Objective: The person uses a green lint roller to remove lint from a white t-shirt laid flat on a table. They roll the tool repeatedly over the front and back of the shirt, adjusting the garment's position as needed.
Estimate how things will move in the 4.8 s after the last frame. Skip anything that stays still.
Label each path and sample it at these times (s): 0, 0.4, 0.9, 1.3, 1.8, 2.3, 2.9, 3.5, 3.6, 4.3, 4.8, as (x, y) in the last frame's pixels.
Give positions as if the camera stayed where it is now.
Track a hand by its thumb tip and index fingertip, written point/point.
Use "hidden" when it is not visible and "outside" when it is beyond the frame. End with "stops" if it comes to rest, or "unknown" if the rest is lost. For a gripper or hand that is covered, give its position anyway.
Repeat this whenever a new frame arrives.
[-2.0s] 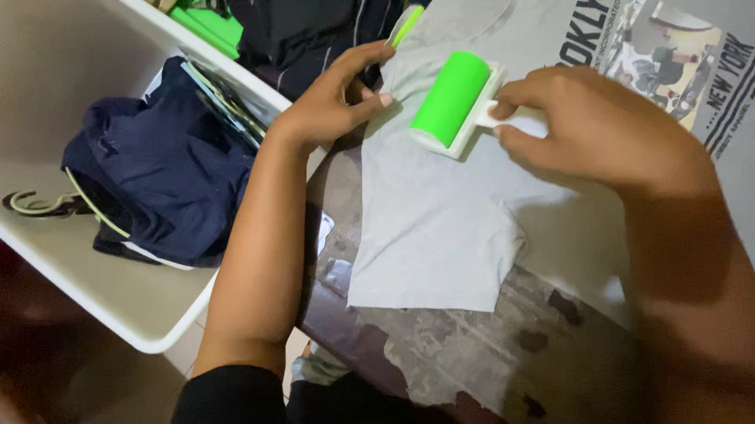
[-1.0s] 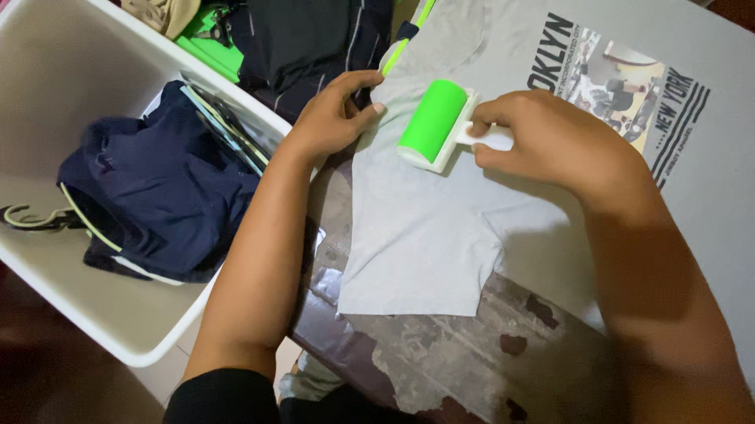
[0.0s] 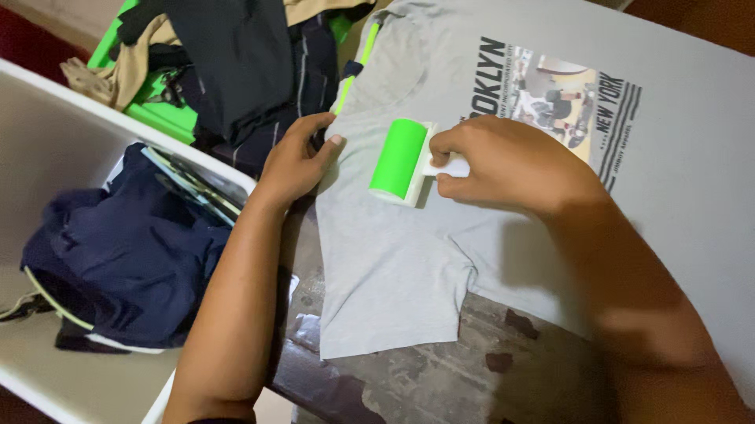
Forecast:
green lint roller with white handle: (410, 163) (408, 150) (533, 183) (660, 227) (746, 227) (731, 206) (734, 213) (734, 213) (732, 215) (724, 218) (724, 217)
left hand: (340, 138)/(330, 117) (375, 135)/(381, 103) (403, 159)/(400, 113) (501, 233)/(513, 192) (617, 230)/(621, 183) (597, 215)/(620, 180) stops
right hand: (449, 187)/(446, 163) (445, 174)/(436, 154) (571, 215)/(563, 192) (702, 269)/(705, 244) outside (723, 269)/(744, 235) (724, 275)/(750, 240) (720, 276)/(746, 241) (718, 278)/(744, 241) (710, 282)/(736, 246) (709, 283)/(735, 245)

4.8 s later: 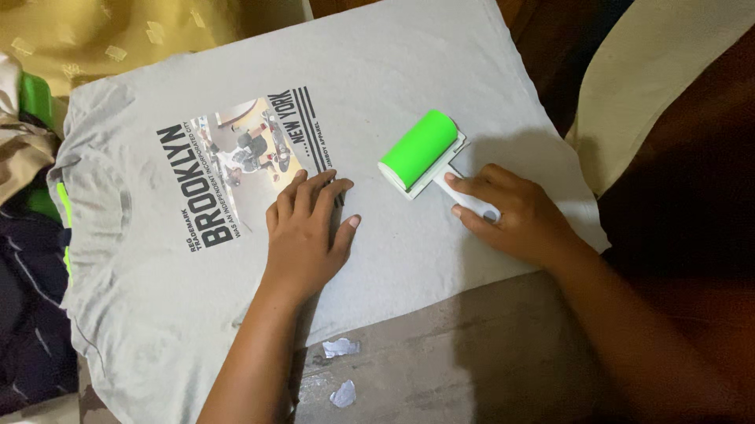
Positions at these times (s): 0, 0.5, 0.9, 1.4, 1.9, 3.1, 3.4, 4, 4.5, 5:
right hand: (459, 213)/(449, 176) (459, 215)/(448, 178) (457, 223)/(447, 188) (461, 219)/(449, 184) (461, 221)/(451, 186) (459, 222)/(448, 186) (454, 218)/(445, 184) (447, 215)/(448, 192) (441, 223)/(445, 191) (444, 221)/(444, 189)

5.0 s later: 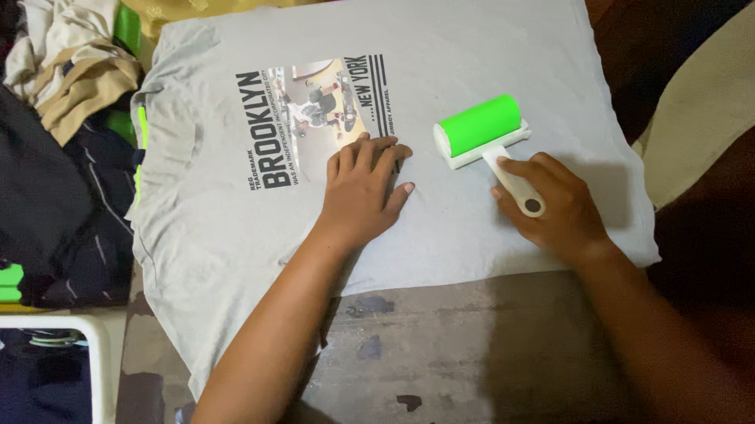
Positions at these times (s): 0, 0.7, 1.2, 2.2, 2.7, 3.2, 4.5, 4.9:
green lint roller with white handle: (485, 138) (481, 139) (481, 148) (474, 169) (465, 169) (468, 170) (458, 172) (459, 171)
right hand: (496, 193)/(501, 161) (499, 190)/(497, 163) (508, 190)/(504, 164) (535, 173)/(513, 168) (528, 177)/(497, 164) (532, 180)/(501, 165) (522, 182)/(489, 171) (521, 185)/(490, 168)

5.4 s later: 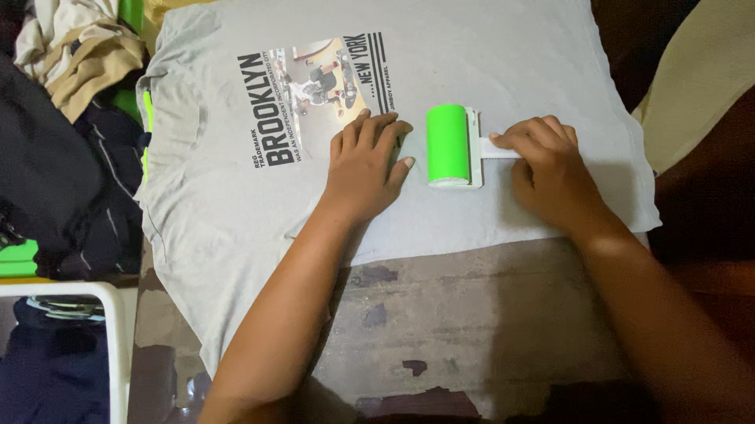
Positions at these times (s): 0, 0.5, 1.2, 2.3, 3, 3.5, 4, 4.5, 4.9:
green lint roller with white handle: (464, 146) (459, 148) (462, 156) (401, 165) (191, 227) (174, 233) (176, 236) (172, 243) (179, 235)
left hand: (408, 163)/(406, 127) (406, 161)/(405, 126) (409, 165)/(407, 133) (391, 156)/(376, 146) (173, 266)/(121, 241) (145, 278)/(86, 286) (156, 295)/(107, 283) (166, 287)/(111, 283) (147, 270)/(121, 282)
right hand: (526, 161)/(495, 144) (525, 159)/(494, 143) (523, 164)/(493, 142) (473, 158)/(434, 140) (282, 203)/(239, 200) (281, 218)/(228, 212) (286, 220)/(232, 214) (285, 224)/(235, 217) (270, 228)/(245, 207)

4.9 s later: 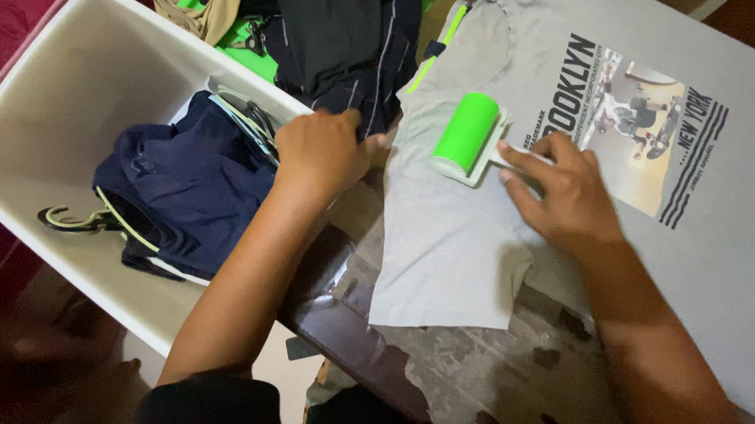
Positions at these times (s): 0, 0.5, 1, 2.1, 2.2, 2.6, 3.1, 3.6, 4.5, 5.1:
green lint roller with white handle: (478, 141) (495, 123) (536, 143) (604, 192) (611, 194) (664, 204) stops
white t-shirt with Brooklyn print: (681, 146) (681, 146) (681, 146) (681, 146) (681, 146) (681, 146) (681, 146) (712, 112) (706, 115) (705, 108)
left hand: (381, 142)/(348, 135) (482, 52)/(502, 54) (467, 79)/(502, 78) (516, 248)/(551, 177) (509, 257)/(552, 181) (510, 248)/(551, 207) (496, 248)/(555, 208) (471, 232)/(529, 187) (500, 186)/(496, 158) (431, 168)/(457, 155)
right hand: (506, 183)/(501, 150) (517, 161)/(509, 135) (575, 172)/(563, 156) (614, 256)/(621, 209) (630, 250)/(627, 205) (650, 271)/(683, 227) (674, 325)/(684, 295) outside outside outside

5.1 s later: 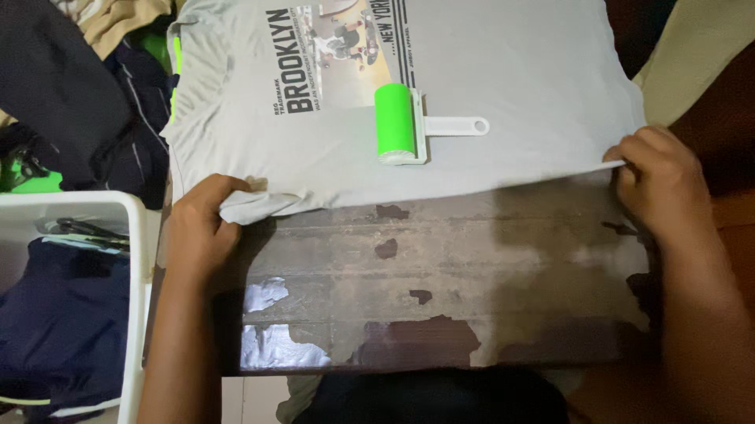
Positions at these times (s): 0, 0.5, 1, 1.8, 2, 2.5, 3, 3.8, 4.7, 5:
green lint roller with white handle: (410, 125) (410, 125) (410, 125) (391, 104) (423, 74) (261, 20) (318, 60) (205, 3) outside outside
white t-shirt with Brooklyn print: (388, 45) (384, 54) (374, 89) (363, 85) stops
left hand: (229, 213)/(243, 189) (242, 214)/(234, 202) (234, 255)/(242, 220) (254, 127)/(250, 121) (247, 88)/(253, 78) (215, 107)/(216, 76) (211, 105)/(212, 78) (199, 114)/(186, 82) (155, 75)/(149, 59) (153, 78)/(151, 64)
right hand: (633, 168)/(617, 161) (648, 185)/(633, 175) (632, 203)/(624, 211) (466, 141)/(434, 119) (489, 114)/(474, 108) (321, 81)/(295, 74) (382, 109)/(373, 107) (247, 57)/(245, 47) (223, 27)/(223, 22) (205, 27)/(207, 20)

